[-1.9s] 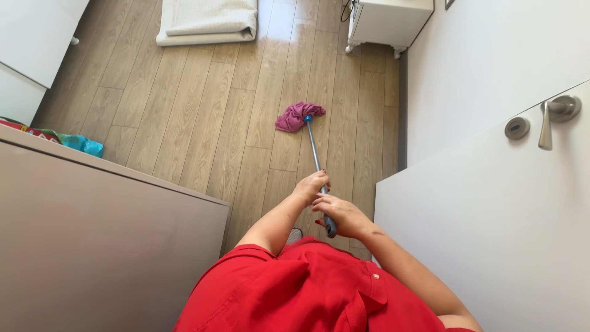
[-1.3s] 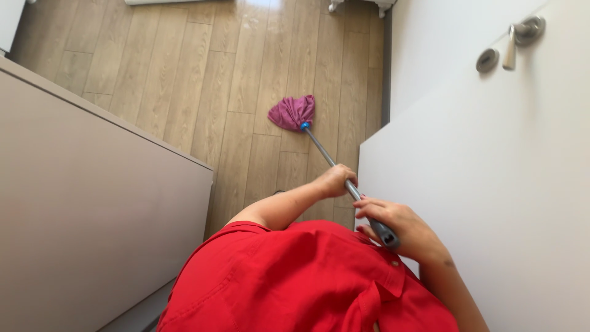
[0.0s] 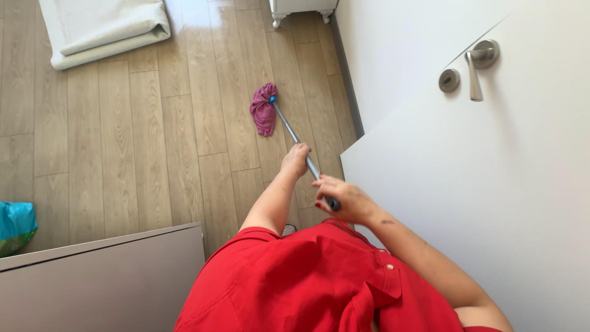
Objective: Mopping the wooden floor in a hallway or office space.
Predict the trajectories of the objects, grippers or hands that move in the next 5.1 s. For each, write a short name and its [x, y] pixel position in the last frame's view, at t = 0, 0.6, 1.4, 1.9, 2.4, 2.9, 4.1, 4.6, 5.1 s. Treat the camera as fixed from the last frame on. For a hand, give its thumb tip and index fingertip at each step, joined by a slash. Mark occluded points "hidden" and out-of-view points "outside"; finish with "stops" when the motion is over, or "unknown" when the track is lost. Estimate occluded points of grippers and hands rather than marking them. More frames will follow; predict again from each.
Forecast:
mop with pink head and grey handle: [289, 127] [313, 167] [357, 224] [341, 155] [335, 103] [337, 159] [315, 248] [295, 202] [297, 201]
left hand: [307, 161]/[310, 152] [341, 187]/[345, 180] [383, 243]/[379, 242] [363, 180]/[365, 180] [348, 147]/[351, 142] [360, 189]/[352, 188] [355, 254]/[349, 255] [335, 216]/[330, 216] [329, 218]/[320, 218]
right hand: [320, 208]/[323, 203] [363, 227]/[365, 225] [416, 316]/[424, 323] [389, 206]/[393, 214] [344, 175]/[358, 174] [357, 228]/[370, 229] outside [360, 268]/[360, 272] [344, 284]/[356, 281]

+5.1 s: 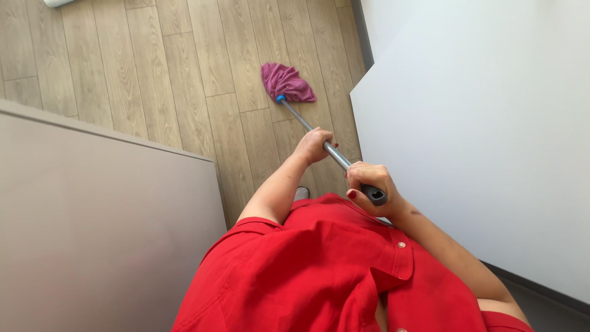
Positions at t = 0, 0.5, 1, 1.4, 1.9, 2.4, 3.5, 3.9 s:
mop with pink head and grey handle: [301, 119] [307, 164] [313, 202] [333, 165] [340, 97] [343, 122] [314, 165] [276, 130]
left hand: [335, 146]/[326, 145] [348, 180]/[337, 180] [358, 214]/[345, 216] [367, 184]/[357, 187] [370, 137]/[362, 138] [376, 156]/[367, 157] [359, 184]/[356, 182] [317, 152]/[314, 153]
right hand: [346, 192]/[359, 192] [370, 237]/[376, 239] [371, 301]/[381, 300] [367, 256]/[376, 256] [364, 176]/[372, 178] [385, 196]/[388, 201] [395, 242]/[399, 247] [339, 201]/[332, 199]

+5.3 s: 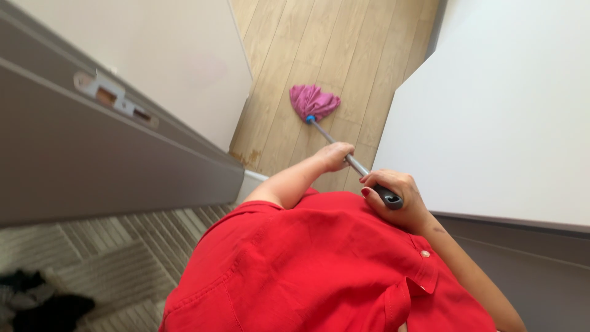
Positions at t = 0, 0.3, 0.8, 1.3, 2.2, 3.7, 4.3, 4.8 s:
mop with pink head and grey handle: [325, 135] [317, 121] [296, 120] [298, 114] [303, 113] stops
left hand: [349, 163]/[349, 157] [347, 151]/[345, 144] [317, 142]/[315, 139] stops
right hand: [366, 190]/[368, 187] [362, 154]/[358, 157] [297, 151]/[303, 154] [288, 148]/[294, 148] [303, 150]/[306, 149] [296, 151]/[299, 148] [297, 149]/[300, 147] [298, 143]/[302, 144]

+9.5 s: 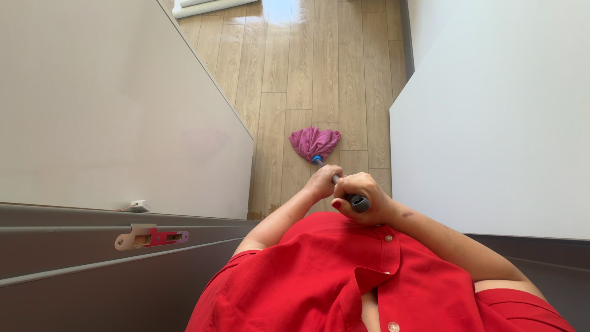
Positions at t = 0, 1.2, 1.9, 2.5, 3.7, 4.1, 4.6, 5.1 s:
mop with pink head and grey handle: [321, 163] [321, 160] [304, 121] [318, 171] [334, 172] [323, 132] [328, 139] [363, 183]
left hand: [341, 181]/[339, 179] [346, 179]/[338, 182] [333, 145]/[327, 147] [344, 188]/[337, 190] [359, 190]/[354, 192] [348, 157]/[342, 159] [354, 163]/[348, 165] [395, 204]/[388, 204]
right hand: [334, 203]/[342, 202] [335, 208]/[344, 205] [333, 156]/[339, 156] [338, 231]/[347, 229] [369, 237]/[382, 234] [349, 186]/[359, 181] [351, 193]/[361, 191] [403, 235]/[407, 237]

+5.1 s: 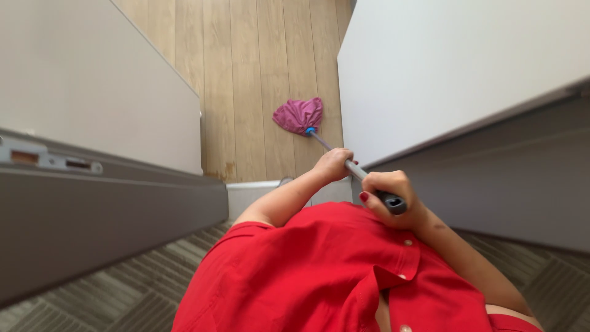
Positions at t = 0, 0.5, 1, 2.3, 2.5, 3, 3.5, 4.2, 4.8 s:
mop with pink head and grey handle: [324, 143] [324, 130] [326, 76] [342, 175] [329, 186] [293, 155] [270, 122] [249, 175] [288, 214]
left hand: [354, 164]/[348, 163] [357, 158]/[351, 159] [352, 118]/[347, 119] [380, 204]/[371, 202] [367, 215]/[363, 213] [338, 176]/[336, 175] [316, 144]/[316, 145] [297, 175]/[298, 174] [340, 216]/[335, 218]
right hand: [365, 197]/[370, 199] [365, 176]/[372, 178] [353, 134]/[361, 136] [391, 245]/[400, 246] [388, 259]/[399, 260] [363, 200]/[372, 207] [343, 154]/[351, 161] [349, 181]/[349, 186] [393, 286]/[388, 274]

